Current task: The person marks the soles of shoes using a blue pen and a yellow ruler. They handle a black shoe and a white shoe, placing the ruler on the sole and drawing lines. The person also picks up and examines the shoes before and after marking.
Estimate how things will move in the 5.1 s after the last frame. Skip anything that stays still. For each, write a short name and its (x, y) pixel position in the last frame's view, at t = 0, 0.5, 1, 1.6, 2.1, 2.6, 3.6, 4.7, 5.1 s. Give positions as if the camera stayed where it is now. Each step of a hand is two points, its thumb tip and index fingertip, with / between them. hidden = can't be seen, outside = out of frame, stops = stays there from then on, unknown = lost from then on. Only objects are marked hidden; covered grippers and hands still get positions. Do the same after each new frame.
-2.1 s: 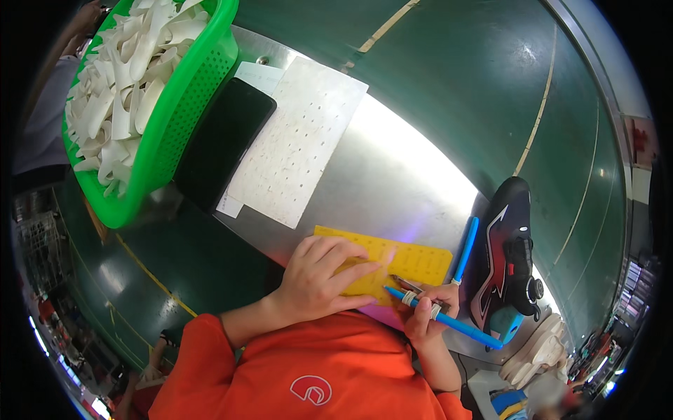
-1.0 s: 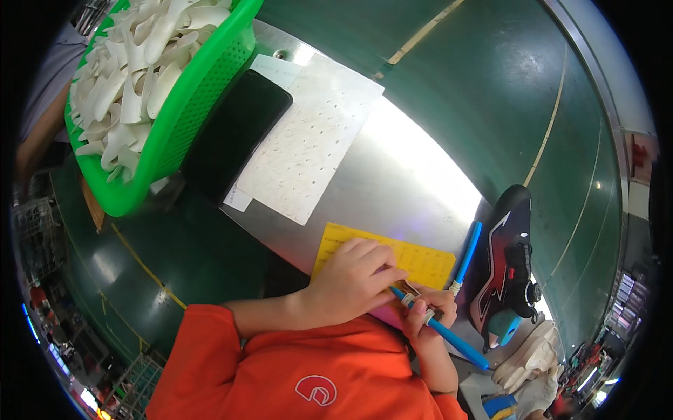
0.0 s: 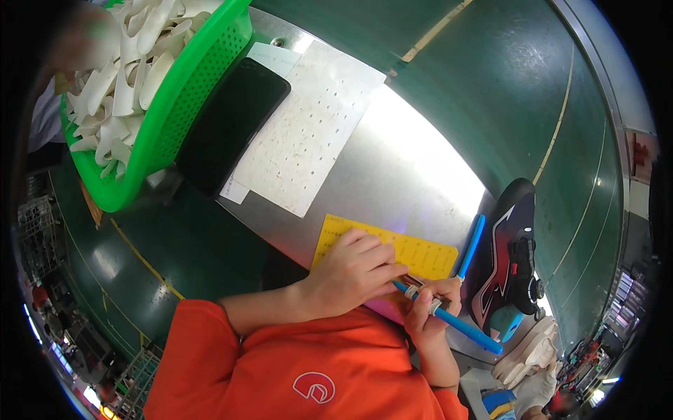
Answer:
blue pen tied to metal compass: (446, 316) (446, 318) (452, 312) (444, 322) (444, 323) (444, 325) (479, 336) (311, 158) (300, 152)
left hand: (395, 288)/(404, 266) (397, 286)/(405, 268) (402, 291)/(416, 258) (399, 291)/(420, 255) (400, 292)/(415, 262) (400, 292)/(415, 264) (395, 316)/(392, 287) (276, 196)/(269, 196) (265, 193)/(258, 188)
right hand: (419, 292)/(425, 290) (413, 289)/(424, 287) (419, 286)/(426, 285) (418, 296)/(434, 280) (419, 297)/(432, 285) (417, 297)/(431, 286) (477, 320)/(479, 314) (453, 286)/(472, 277) (452, 286)/(462, 281)

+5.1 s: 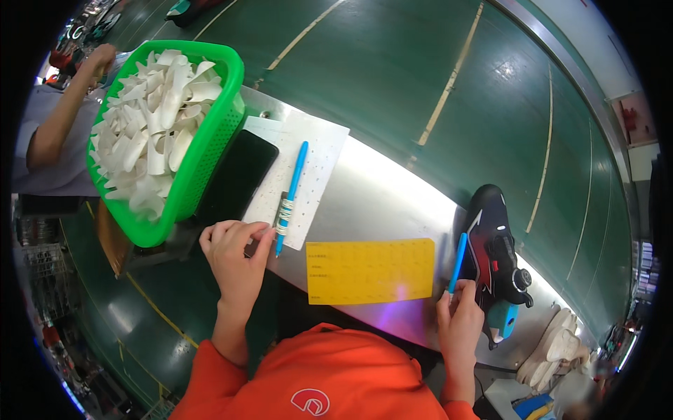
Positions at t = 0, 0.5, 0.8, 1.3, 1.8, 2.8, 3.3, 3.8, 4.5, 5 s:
blue pen tied to metal compass: (453, 281) (462, 322) (453, 348) (456, 311) (438, 270) (464, 331) (465, 374) (459, 369) (450, 345) (442, 289)
left hand: (268, 232)/(262, 229) (402, 332)/(406, 318) (401, 346)/(403, 340) (382, 323)/(381, 302) (377, 296)/(369, 261) (420, 361)/(437, 332) (416, 378)/(436, 355) (407, 374)/(428, 357) (407, 355)/(420, 329) (369, 294)/(363, 286)
right hand: (444, 296)/(453, 289) (448, 324)/(460, 309) (412, 345)/(410, 329) (433, 307)/(423, 306) (413, 261)/(408, 261) (453, 335)/(443, 331) (453, 364)/(448, 356) (446, 358)/(443, 355) (440, 342)/(440, 333) (410, 283)/(416, 280)

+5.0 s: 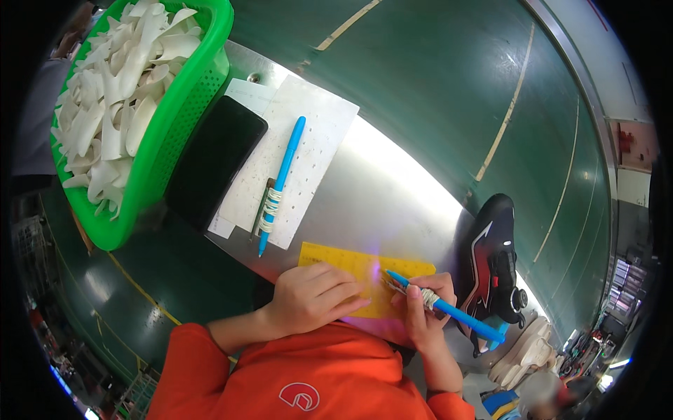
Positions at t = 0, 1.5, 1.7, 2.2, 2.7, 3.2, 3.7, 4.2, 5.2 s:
blue pen tied to metal compass: (444, 306) (447, 339) (410, 372) (400, 374) (389, 361) (444, 367) (441, 356) (426, 334) (427, 349)
left hand: (361, 297)/(356, 290) (386, 332)/(385, 311) (391, 346)/(393, 334) (396, 374)/(402, 346) (388, 332)/(392, 329) (388, 345)/(388, 328) (383, 327)/(379, 335) (377, 359)/(373, 358) (378, 377)/(371, 375)
right hand: (405, 287)/(412, 285) (416, 338)/(429, 319) (393, 354)/(402, 344) (401, 366)/(390, 358) (417, 334)/(423, 327) (447, 365)/(433, 355) (403, 348)/(418, 341) (382, 347)/(391, 329) (384, 369)/(394, 353)

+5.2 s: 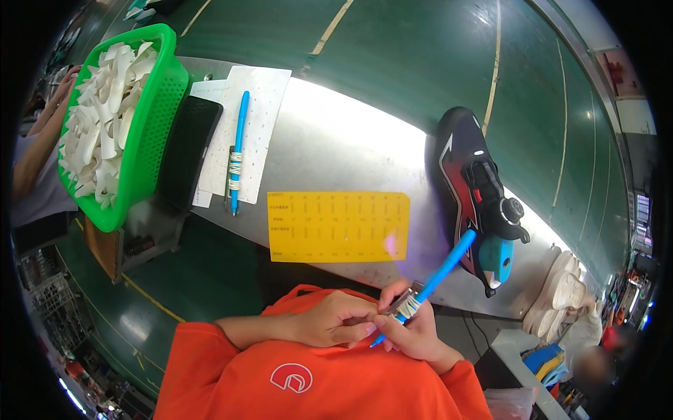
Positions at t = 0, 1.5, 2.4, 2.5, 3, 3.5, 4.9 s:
blue pen tied to metal compass: (424, 293) (420, 241) (415, 242) stops
left hand: (373, 331)/(368, 332) (347, 255)/(329, 240) (360, 234)/(355, 200) (359, 234)/(356, 201) (354, 233)/(351, 208) (356, 228)/(360, 208) (361, 228)/(359, 202)
right hand: (377, 321)/(386, 301) (378, 223)/(396, 226) (369, 218)/(391, 220) stops

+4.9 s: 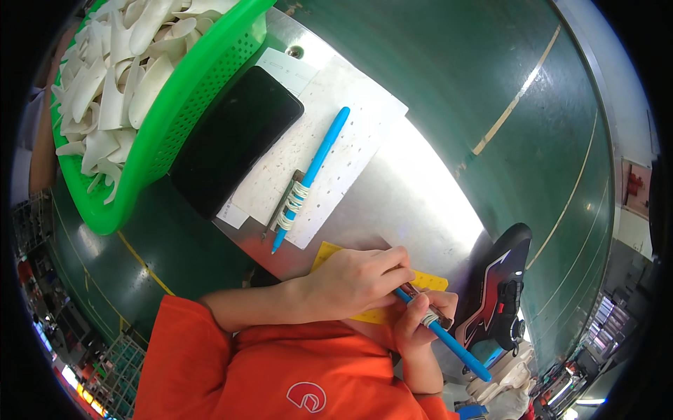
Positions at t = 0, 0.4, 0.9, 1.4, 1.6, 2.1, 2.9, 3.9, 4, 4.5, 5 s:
yellow ruler card: (379, 286) (380, 286) (380, 286) (380, 285) (377, 284) (368, 286) (368, 329) (406, 416) (406, 416) outside (409, 398)
blue pen tied to metal compass: (442, 333) (439, 334) (441, 333) (477, 310) (469, 308) (467, 289) (458, 386) outside outside outside outside
left hand: (397, 297)/(408, 275) (394, 293)/(402, 279) (394, 293)/(402, 279) (395, 304)/(410, 271) (393, 331)/(399, 310) outside (350, 342)/(364, 315) outside/(400, 415) outside/(399, 414) outside/(404, 416) (396, 391)/(408, 376)
right hand: (415, 297)/(423, 299) (411, 296)/(421, 296) (410, 297)/(421, 298) (484, 288)/(468, 288) (463, 278)/(456, 278) (451, 261)/(447, 262) (430, 379)/(442, 373) outside outside outside outside

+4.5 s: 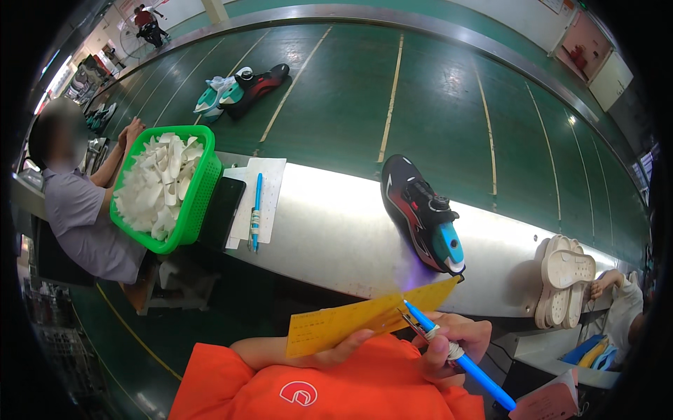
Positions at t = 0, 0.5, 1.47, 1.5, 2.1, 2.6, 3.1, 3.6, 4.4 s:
yellow ruler card: (370, 318) (364, 295) (230, 199) (231, 199) (232, 208) stops
blue pen tied to metal compass: (257, 211) (257, 211) (257, 211) (257, 211) (276, 208) (433, 278) (446, 284) (498, 275) (512, 273)
blue pen tied to metal compass: (459, 355) (470, 349) (414, 296) (415, 297) (414, 287) (440, 287) (453, 293) (498, 289) (506, 288)
black and red shoe: (422, 214) (422, 214) (422, 214) (422, 214) (422, 214) (422, 214) (422, 214) (419, 212) (388, 222)
left hand: (375, 347)/(387, 329) (363, 305)/(363, 286) (228, 189)/(224, 170) (231, 190)/(227, 173) (271, 226)/(257, 222) (397, 292)/(398, 277) (403, 303)/(399, 273) (445, 226)/(441, 202) (421, 181)/(409, 173)
right hand: (425, 338)/(440, 325) (451, 341)/(462, 320) (380, 296)/(388, 301) (381, 295)/(389, 300) (387, 284)/(393, 281) (409, 282)/(411, 253) (416, 289)/(414, 276) (496, 272)/(491, 265) (493, 268)/(510, 262)

